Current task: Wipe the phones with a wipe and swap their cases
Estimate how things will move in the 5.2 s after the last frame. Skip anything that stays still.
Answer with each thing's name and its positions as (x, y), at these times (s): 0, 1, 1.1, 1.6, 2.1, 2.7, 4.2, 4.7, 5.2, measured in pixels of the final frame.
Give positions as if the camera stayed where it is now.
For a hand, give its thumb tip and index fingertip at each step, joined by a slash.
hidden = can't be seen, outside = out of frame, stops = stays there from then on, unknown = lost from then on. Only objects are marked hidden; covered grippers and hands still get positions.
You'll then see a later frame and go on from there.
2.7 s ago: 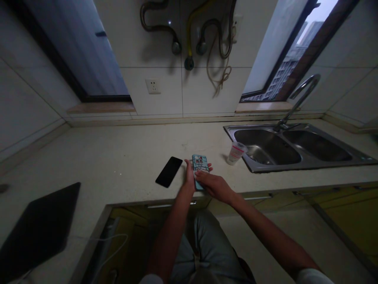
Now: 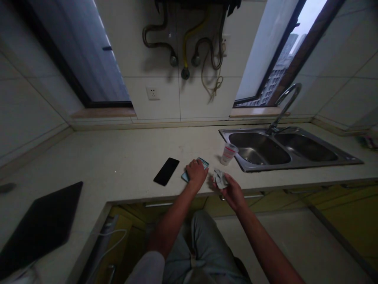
white smartphone with black screen: (167, 171) (177, 169) (180, 167) (195, 166) (194, 166) (194, 168) (189, 164) (182, 164) (190, 164)
small white wipe: (220, 179) (214, 172) (214, 169) (202, 148) (193, 161) (192, 157) (190, 155) (185, 173) (193, 157)
left hand: (211, 167)/(204, 159) (180, 158)/(178, 160) (181, 156)/(183, 158) (189, 151)/(200, 154) (187, 151)/(198, 153) (187, 152)/(199, 157) (180, 154)/(192, 153) (178, 154)/(184, 157) (186, 151)/(195, 156)
right hand: (224, 175)/(219, 174) (220, 168)/(218, 169) (218, 164)/(217, 165) (205, 150)/(203, 156) (195, 154)/(195, 151) (193, 168)/(191, 158) (191, 166)/(190, 154) (186, 193)/(187, 177) (184, 176)/(189, 158)

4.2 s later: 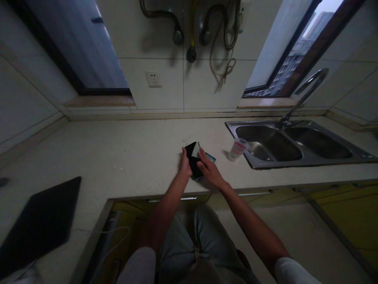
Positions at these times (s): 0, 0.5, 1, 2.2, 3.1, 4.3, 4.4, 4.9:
small white wipe: (197, 151) (191, 171) (199, 153) (198, 151) (198, 164) (200, 170) (200, 169) (202, 154)
left hand: (184, 148)/(198, 148) (182, 149)/(189, 152) (191, 146)/(200, 151) (190, 149)/(202, 146) (184, 151)/(194, 149) (185, 150)/(198, 147) (185, 150)/(197, 146) (191, 149)/(202, 150)
right hand: (198, 164)/(196, 150) (193, 193)/(194, 176) (189, 174)/(196, 154) (187, 169)/(186, 154) (194, 184)/(194, 169) (208, 178)/(203, 173) (206, 175)/(203, 170) (204, 154)/(201, 151)

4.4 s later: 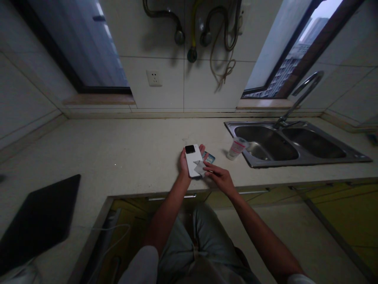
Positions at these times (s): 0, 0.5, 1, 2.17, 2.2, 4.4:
white smartphone with black screen: (194, 160) (199, 161) hidden (197, 161) (197, 161) (201, 169)
small white wipe: (200, 167) (202, 153) (197, 148) (220, 164) (221, 163) (227, 165)
right hand: (206, 173)/(203, 168) (204, 153)/(201, 149) (198, 147)/(194, 148) (223, 164)/(220, 161) (223, 163)/(220, 159) (207, 172)/(207, 167)

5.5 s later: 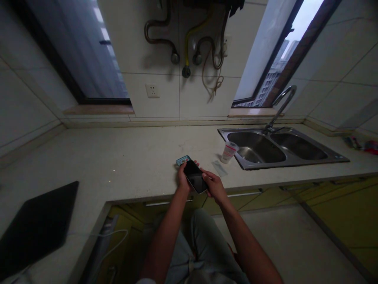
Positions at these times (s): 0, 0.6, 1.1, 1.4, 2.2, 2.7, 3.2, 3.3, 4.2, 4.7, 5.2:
light blue cartoon phone case: (184, 163) (198, 174) (192, 173) (194, 173) (194, 169) (200, 160) (196, 165) (194, 167) (189, 169) stops
white smartphone with black screen: (196, 177) (199, 174) (192, 173) (194, 172) (194, 168) (201, 159) (196, 164) (194, 167) (189, 168) stops
left hand: (187, 163)/(194, 162) (199, 169)/(202, 165) (191, 166)/(197, 162) (190, 163)/(196, 164) (193, 163)/(188, 162) (205, 169)/(200, 167) (198, 170)/(195, 168) (196, 170)/(193, 169) (180, 169)/(179, 175) (172, 169)/(170, 178) (195, 164)/(181, 157)
right hand: (202, 174)/(199, 171) (201, 176)/(203, 178) (196, 175)/(205, 181) (199, 169)/(200, 176) (202, 175)/(202, 173) (207, 170)/(207, 168) (214, 175)/(211, 175) (213, 176)/(210, 177) (212, 179)/(210, 178) (213, 182)/(211, 179) (194, 167)/(193, 163)

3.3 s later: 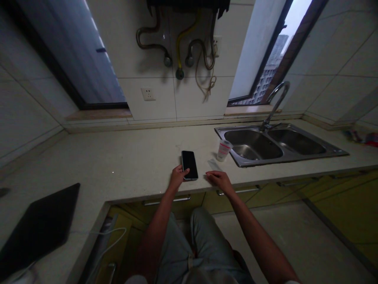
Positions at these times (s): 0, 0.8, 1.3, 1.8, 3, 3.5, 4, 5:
light blue cartoon phone case: (190, 166) (184, 168) (184, 168) (185, 167) (185, 167) (182, 164) (183, 166) (184, 168)
white smartphone with black screen: (190, 166) (184, 167) (184, 167) (185, 165) (185, 166) (182, 164) (183, 165) (184, 168)
left hand: (191, 169)/(189, 168) (176, 169)/(175, 174) (168, 168)/(167, 177) (191, 163)/(178, 157) (191, 164)/(180, 158) (187, 159)/(179, 158) unknown
right hand: (208, 174)/(205, 175) (207, 177)/(205, 176) (208, 180)/(207, 177) (190, 166)/(189, 163) (203, 171)/(202, 169) (203, 171)/(202, 169) (203, 171)/(202, 169) (188, 174)/(188, 163)

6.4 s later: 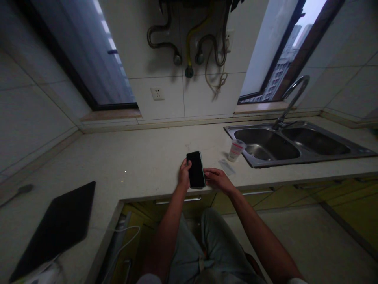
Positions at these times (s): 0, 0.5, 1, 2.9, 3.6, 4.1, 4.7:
light blue cartoon phone case: (196, 170) (198, 173) (192, 167) (197, 167) (198, 168) (196, 167) (197, 158)
white smartphone with black screen: (196, 170) (197, 172) (192, 167) (197, 166) (197, 168) (196, 167) (195, 158)
right hand: (206, 173)/(202, 171) (206, 160)/(201, 156) (200, 184)/(196, 183) (204, 180)/(205, 175) (204, 182)/(202, 175) (203, 183)/(198, 176) (205, 175)/(198, 169)

